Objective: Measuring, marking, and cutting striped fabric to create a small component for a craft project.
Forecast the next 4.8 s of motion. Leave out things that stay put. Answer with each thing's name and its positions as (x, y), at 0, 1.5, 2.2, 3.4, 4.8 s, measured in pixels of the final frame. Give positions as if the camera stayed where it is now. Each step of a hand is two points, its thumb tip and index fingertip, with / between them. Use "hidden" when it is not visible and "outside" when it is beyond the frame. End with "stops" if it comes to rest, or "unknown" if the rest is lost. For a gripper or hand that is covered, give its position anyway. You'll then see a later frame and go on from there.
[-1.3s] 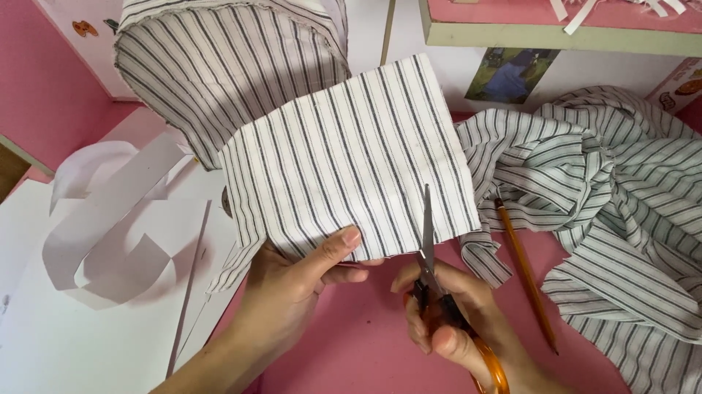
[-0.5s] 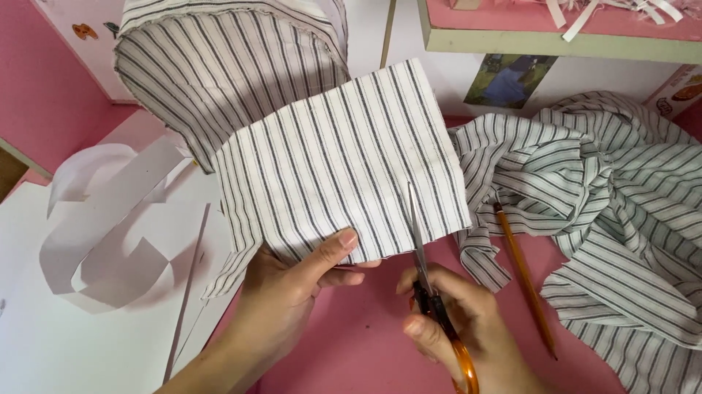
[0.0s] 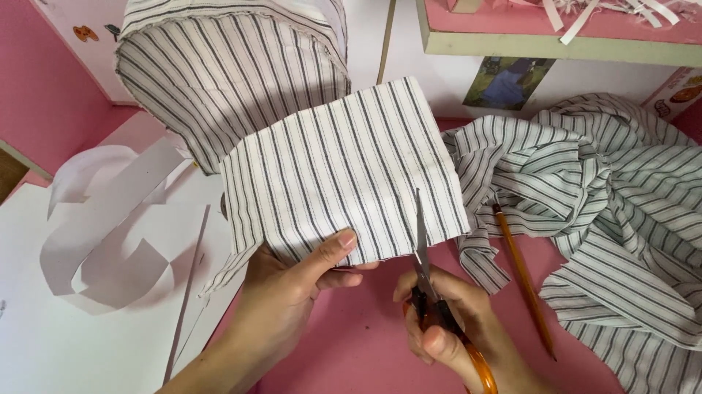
striped fabric panel: (344, 181) (341, 178) (333, 179) (321, 180) (388, 223)
orange-handled scissors: (427, 287) (423, 286) (425, 288) (423, 288) (480, 243)
left hand: (347, 237)/(354, 233) (355, 243)/(362, 242) (354, 251)/(363, 255) (352, 251)/(346, 295) (395, 290)/(396, 277)
right hand: (424, 335)/(396, 311) (413, 325)/(390, 309) (407, 332)/(391, 309) (396, 326)/(398, 311) (437, 293)/(433, 321)

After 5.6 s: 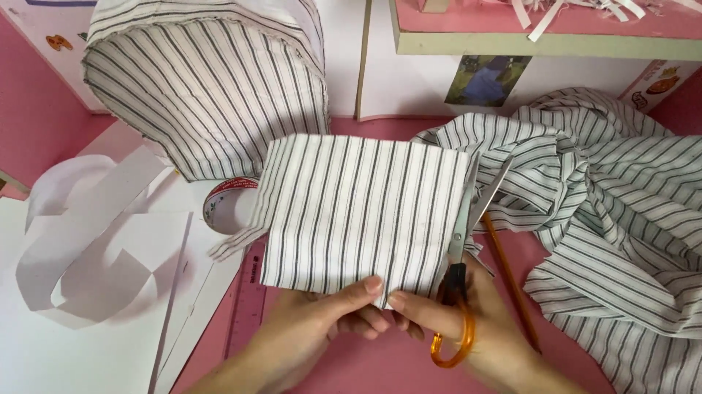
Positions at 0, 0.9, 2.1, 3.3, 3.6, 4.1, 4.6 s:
striped fabric panel: (364, 217) (366, 231) (296, 201) (292, 218) (306, 222) (302, 217) (310, 217)
orange-handled scissors: (456, 250) (449, 249) (375, 303) (380, 305) (385, 303) stops
left hand: (373, 286)/(392, 310) (371, 290)/(339, 334) (337, 253)/(344, 242) (358, 270)/(353, 252) (363, 275)/(359, 262) (363, 272)/(366, 262) (366, 272)/(351, 248)
right hand: (392, 301)/(400, 283) (392, 298)/(394, 293) (348, 348)/(357, 328) (359, 340)/(343, 306) (354, 339)/(350, 304) (352, 335)/(367, 322) (362, 336)/(348, 285)

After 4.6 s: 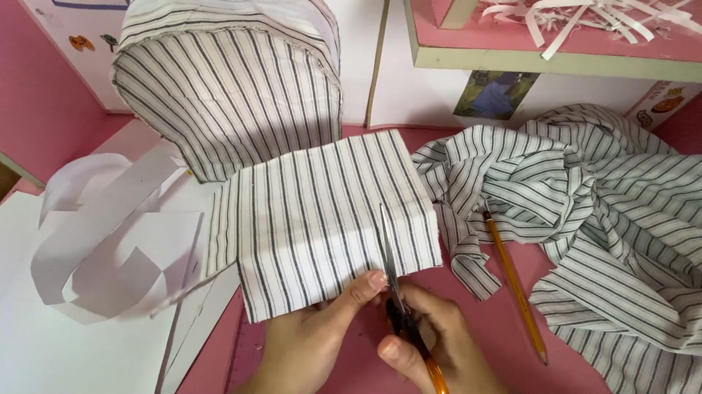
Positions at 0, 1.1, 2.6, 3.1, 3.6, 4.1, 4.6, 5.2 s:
striped fabric panel: (326, 221) (326, 216) (333, 216) (343, 222) (345, 223) (305, 186) (341, 208) (347, 216)
orange-handled scissors: (397, 303) (398, 297) (399, 290) (404, 291) (405, 290) (387, 327) (475, 251) (459, 245)
left hand: (381, 277)/(365, 253) (382, 278)/(376, 267) (384, 281)/(380, 263) (392, 285)/(373, 272) (394, 288)/(381, 272) (313, 221)/(293, 191) (341, 236)/(316, 204) (376, 281)/(370, 238)
right hand: (378, 339)/(360, 290) (364, 332)/(366, 314) (371, 326)/(372, 314) (385, 318)/(386, 319) (381, 314)/(394, 328) (373, 343)/(394, 337) (419, 285)/(430, 257) (418, 281)/(403, 307)

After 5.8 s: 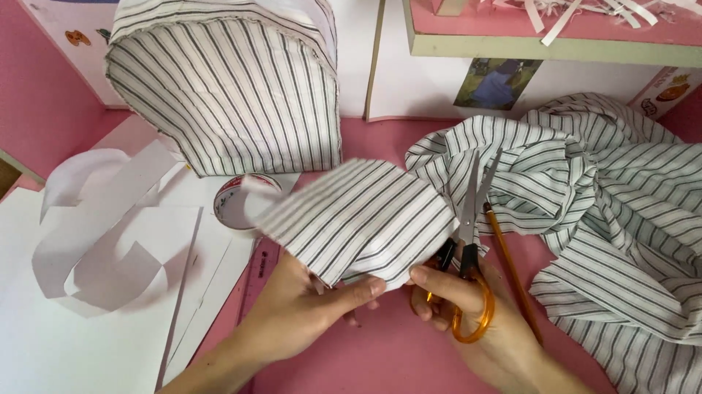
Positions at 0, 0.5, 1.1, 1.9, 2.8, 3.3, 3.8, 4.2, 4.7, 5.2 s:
striped fabric panel: (356, 219) (350, 227) (314, 194) (336, 212) (335, 213) (337, 213) (333, 210) (317, 199) (314, 193) (301, 184)
orange-handled scissors: (466, 239) (454, 244) (430, 272) (399, 300) (394, 301) (392, 298) (395, 299) (389, 303) (397, 301) (398, 288)
left hand: (385, 288)/(382, 262) (384, 288)/(386, 264) (337, 231)/(299, 277) (367, 260)/(352, 249) (366, 263)/(344, 233) (368, 264)/(346, 232) (365, 262)/(346, 235) (347, 242)/(299, 206) (335, 235)/(317, 202) (307, 217)/(307, 206)
right hand: (410, 272)/(413, 272) (405, 278)/(411, 295) (404, 297)/(424, 303) (377, 337)/(394, 332) (385, 340)/(384, 332) (373, 338)/(389, 334) (379, 346)/(392, 327) (371, 340)/(391, 302) (372, 332)/(391, 312) (390, 318)/(408, 275)

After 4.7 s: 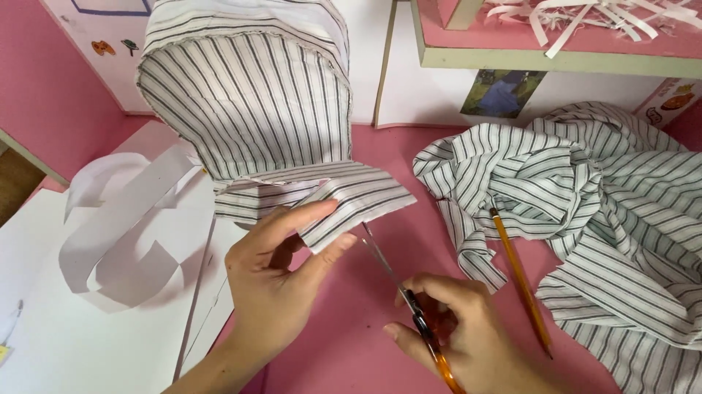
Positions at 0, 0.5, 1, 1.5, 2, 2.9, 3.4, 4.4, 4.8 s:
striped fabric panel: (329, 195) (316, 186) (330, 190) (352, 194) (357, 209) (356, 205) (343, 190) (397, 233) (428, 221)
orange-handled scissors: (407, 298) (407, 287) (407, 255) (413, 250) stops
left hand: (348, 235)/(331, 203) (322, 217)/(322, 207) (352, 235)/(359, 227) (397, 277)/(402, 260) (416, 302)/(414, 284) (404, 289)/(408, 274) (399, 282)/(401, 270) (404, 288)/(412, 265) (411, 294)/(411, 273)
right hand: (382, 329)/(400, 310) (398, 317)/(416, 276) (417, 303)/(430, 249) (424, 280)/(428, 242) (436, 289)/(427, 279) (472, 274)/(461, 274) (618, 104)/(585, 133) (474, 257)/(453, 227) (480, 253)/(472, 254)

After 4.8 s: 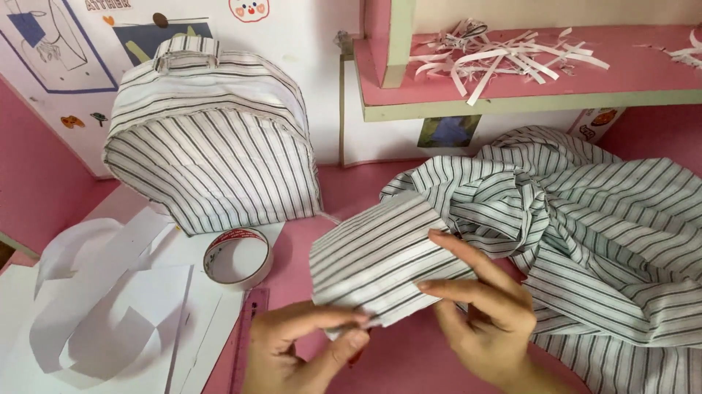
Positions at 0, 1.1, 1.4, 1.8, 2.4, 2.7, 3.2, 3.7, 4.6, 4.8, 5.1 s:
striped fabric panel: (382, 260) (399, 320) (391, 323) (355, 329) (315, 265) (324, 270) (333, 273) (314, 272) (325, 275) (322, 274) (315, 261)
left hand: (370, 334)/(369, 313) outside/(380, 260) outside/(390, 271) (334, 301)/(333, 293) (322, 285)/(318, 252) (344, 292)/(329, 251) (354, 301)/(336, 266) (340, 293)/(335, 291) (373, 322)/(373, 317) (366, 317)/(362, 291) (358, 310)/(353, 284)
right hand: (435, 284)/(425, 287) (428, 283)/(434, 283) (417, 297)/(435, 297) (410, 339)/(401, 252) (403, 294)/(404, 272) (388, 300)/(392, 265) (374, 334)/(371, 304) (369, 344)/(376, 277) (380, 307)/(380, 325) (374, 334)/(374, 320) (379, 328)/(366, 304)

